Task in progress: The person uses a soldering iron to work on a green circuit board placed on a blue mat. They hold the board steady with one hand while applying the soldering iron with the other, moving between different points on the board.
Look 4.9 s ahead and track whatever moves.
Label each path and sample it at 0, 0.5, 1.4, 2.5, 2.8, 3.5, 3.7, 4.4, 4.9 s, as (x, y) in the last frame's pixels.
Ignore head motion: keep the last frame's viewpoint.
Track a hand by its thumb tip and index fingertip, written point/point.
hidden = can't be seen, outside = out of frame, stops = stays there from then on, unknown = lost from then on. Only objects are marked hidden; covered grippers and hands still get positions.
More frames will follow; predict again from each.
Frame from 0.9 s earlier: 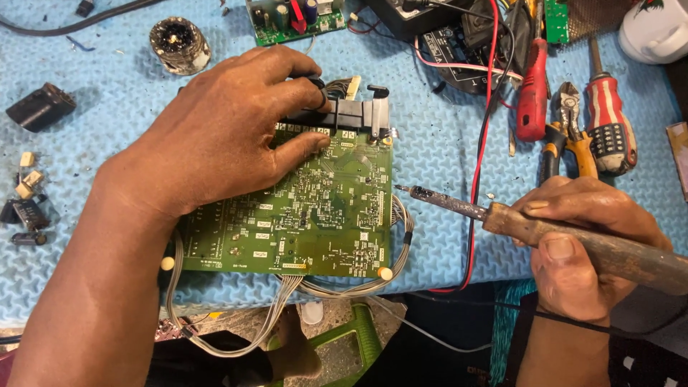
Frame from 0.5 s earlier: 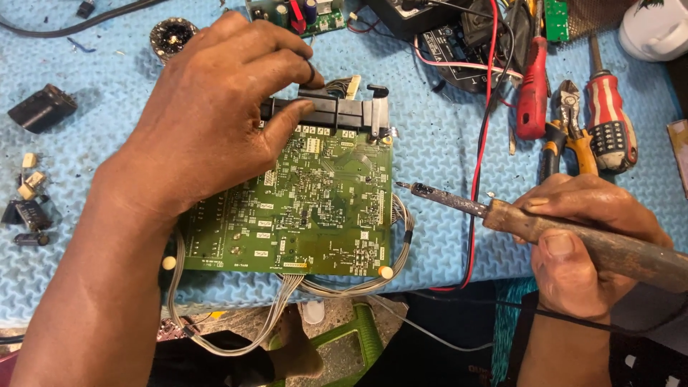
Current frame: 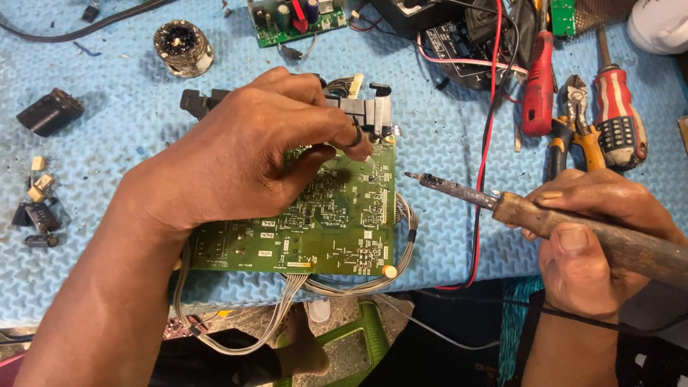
wooden-handled soldering iron: (559, 227) (560, 223) (554, 224) (548, 221) (545, 219) (544, 216) (541, 216) (551, 201) (551, 195)
left hand: (326, 157)/(364, 151) (316, 165)/(364, 167) (316, 170)/(365, 168) (333, 169)/(358, 146) (332, 96)/(319, 83) (304, 67)/(309, 64) (302, 74)/(304, 71) (327, 124)/(336, 75) (307, 96)/(328, 65)
right hand: (562, 224)/(556, 202) (567, 219)/(558, 201) (557, 220)/(553, 204) (553, 219)/(545, 198) (550, 221)/(549, 194) (552, 220)/(551, 189) (549, 221)/(553, 193) (560, 199)/(563, 176) (554, 199)/(551, 175)

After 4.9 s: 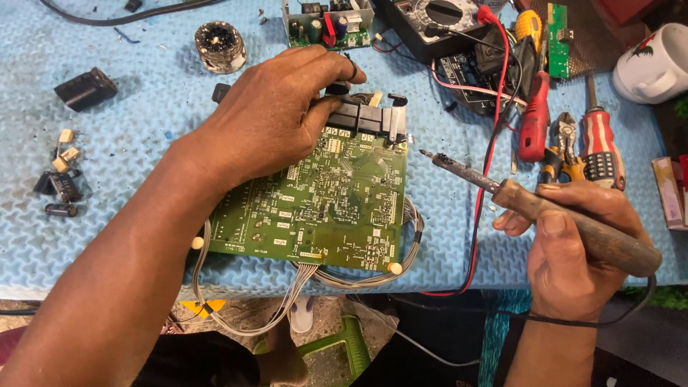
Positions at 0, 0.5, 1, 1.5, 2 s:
wooden-handled soldering iron: (546, 213) (550, 221) (557, 206) (551, 197) (545, 196)
left hand: (334, 104)/(358, 79) (333, 83)/(352, 73) (330, 67)/(346, 64) (333, 67)/(346, 61) (336, 69)/(346, 64)
right hand: (549, 215)/(547, 195) (562, 224)/(552, 199) (569, 216)/(566, 187) (562, 207)/(559, 179) (552, 210)/(559, 179)

